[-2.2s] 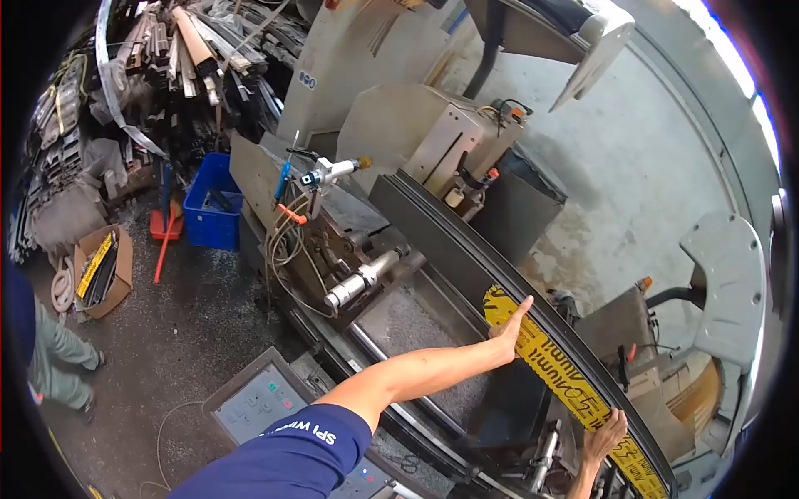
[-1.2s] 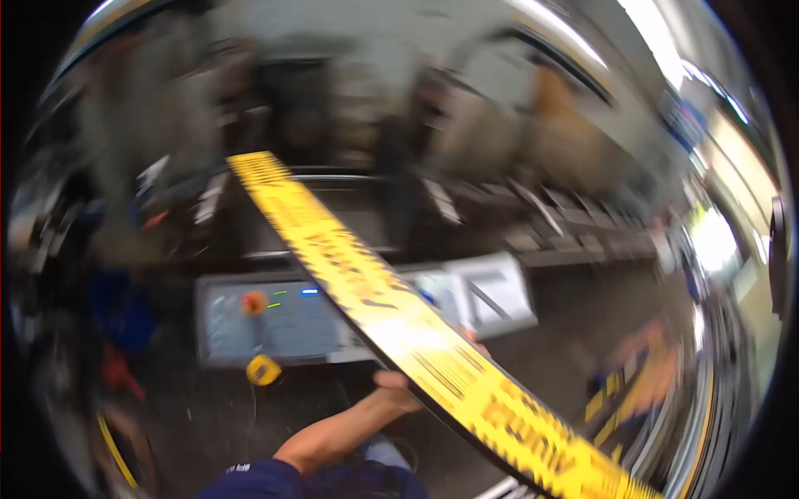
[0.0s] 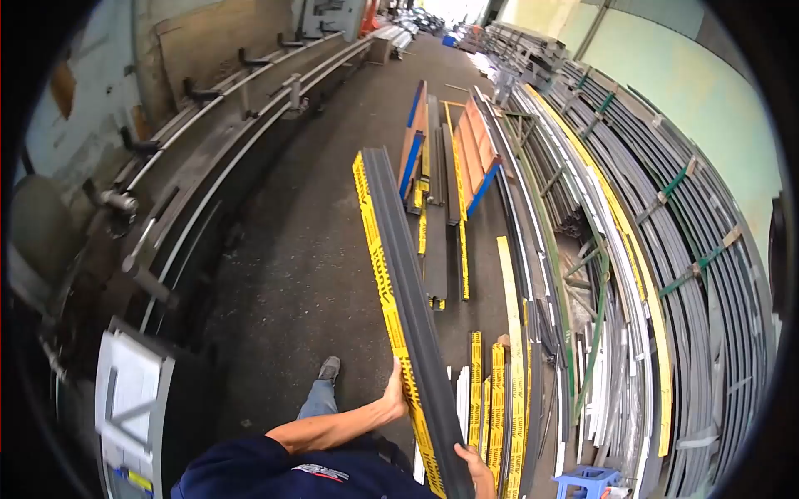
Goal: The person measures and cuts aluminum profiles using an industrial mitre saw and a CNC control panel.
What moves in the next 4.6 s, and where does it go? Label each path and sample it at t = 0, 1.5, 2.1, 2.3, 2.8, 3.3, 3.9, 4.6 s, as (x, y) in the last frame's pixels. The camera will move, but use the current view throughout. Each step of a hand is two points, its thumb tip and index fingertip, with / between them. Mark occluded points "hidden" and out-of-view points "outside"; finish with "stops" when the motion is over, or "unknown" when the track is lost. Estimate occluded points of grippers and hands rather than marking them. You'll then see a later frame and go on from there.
short dark grey aluminum profile with partial yellow tape: (416, 349) (462, 185) (456, 174) (455, 173) (452, 166) (448, 167) (448, 165) (454, 173)
left hand: (397, 354)/(427, 366) (406, 121)/(406, 121) (430, 105)/(421, 104) stops
right hand: (454, 443)/(447, 444) (447, 172)/(468, 174) (455, 159)/(467, 161) (454, 158)/(465, 161) (451, 153)/(460, 154) (449, 155)/(458, 155) (449, 155)/(458, 154) (443, 180)/(455, 182)

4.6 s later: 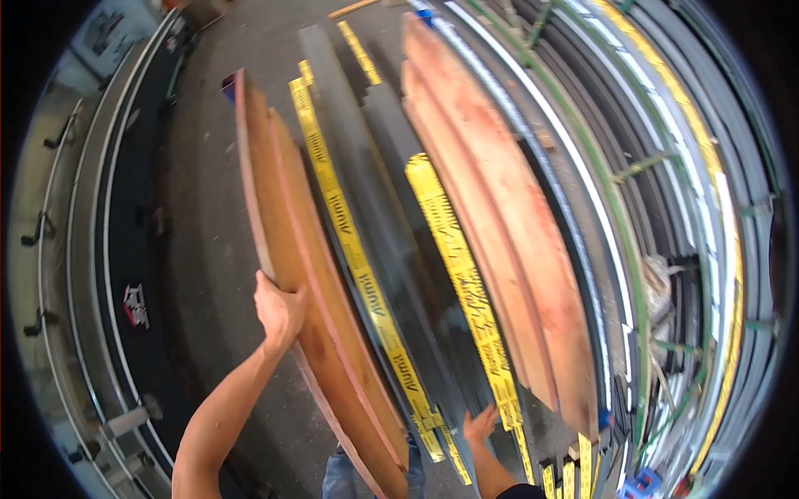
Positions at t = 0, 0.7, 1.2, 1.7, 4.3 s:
left hand: (300, 286)/(274, 276) outside outside outside unknown
right hand: (467, 414)/(493, 403) outside outside outside unknown

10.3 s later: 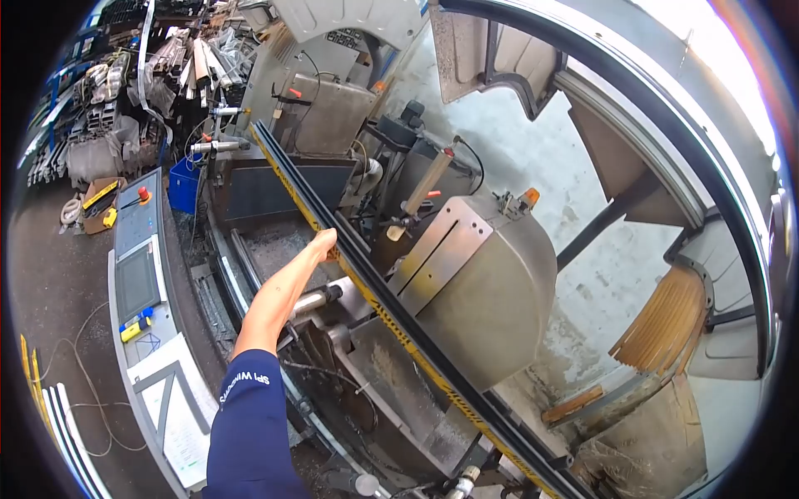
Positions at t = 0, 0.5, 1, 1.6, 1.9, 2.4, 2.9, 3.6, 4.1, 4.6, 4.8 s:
long dark aluminum profile with yellow Alumil tape: hidden hidden (421, 321) (421, 321) (421, 321) (421, 321) (421, 321) (421, 321) (421, 321) (421, 321) (288, 194)

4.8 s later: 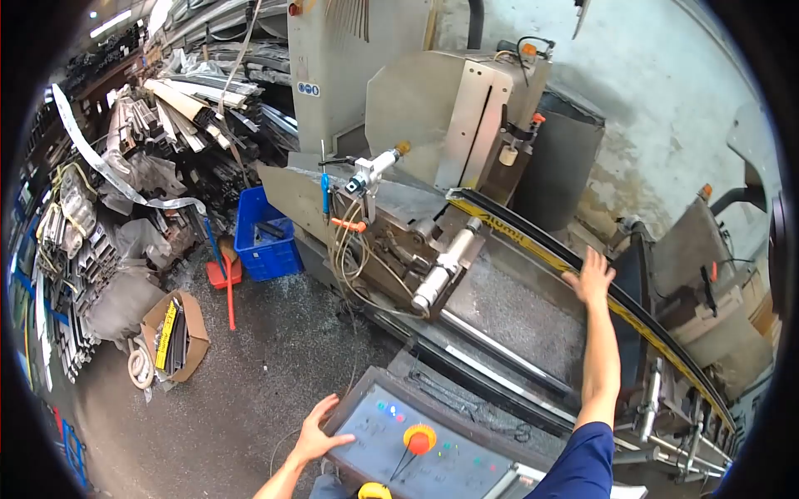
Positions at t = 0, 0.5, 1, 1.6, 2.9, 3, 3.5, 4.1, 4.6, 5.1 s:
long dark aluminum profile with yellow Alumil tape: (618, 306) (610, 298) (612, 287) (611, 284) (666, 340) stops
left hand: (354, 439)/(337, 400) (355, 439)/(345, 401) (354, 438)/(345, 401) (354, 439)/(345, 402) (353, 432)/(339, 402) (354, 430)/(340, 400) (350, 426)/(330, 403) (350, 417)/(322, 421) (347, 396)/(346, 398) (348, 399)/(339, 401)
right hand: (565, 280)/(587, 253) (554, 259)/(579, 251) (554, 255)/(579, 247) (555, 255)/(580, 248) outside outside outside outside stops

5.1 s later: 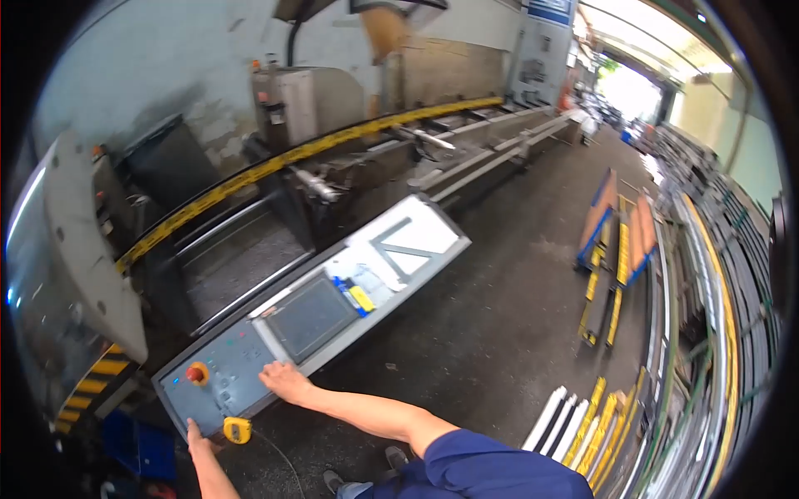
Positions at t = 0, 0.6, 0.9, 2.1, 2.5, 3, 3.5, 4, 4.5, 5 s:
left hand: (187, 415)/(203, 428) (192, 416)/(201, 454) (192, 416)/(201, 453) (191, 416)/(196, 454) (192, 417)/(195, 456) (192, 416)/(195, 454) (192, 415)/(196, 454) (193, 416)/(198, 451) (188, 412)/(199, 449) (189, 411)/(199, 423)
right hand: (273, 381)/(270, 376) (288, 389)/(266, 370) (288, 390)/(265, 370) (289, 393)/(266, 374) (289, 394)/(266, 370) (287, 393)/(264, 371) (286, 397)/(274, 379) (271, 415)/(256, 396) (256, 412)/(224, 395) (201, 409)/(192, 396)

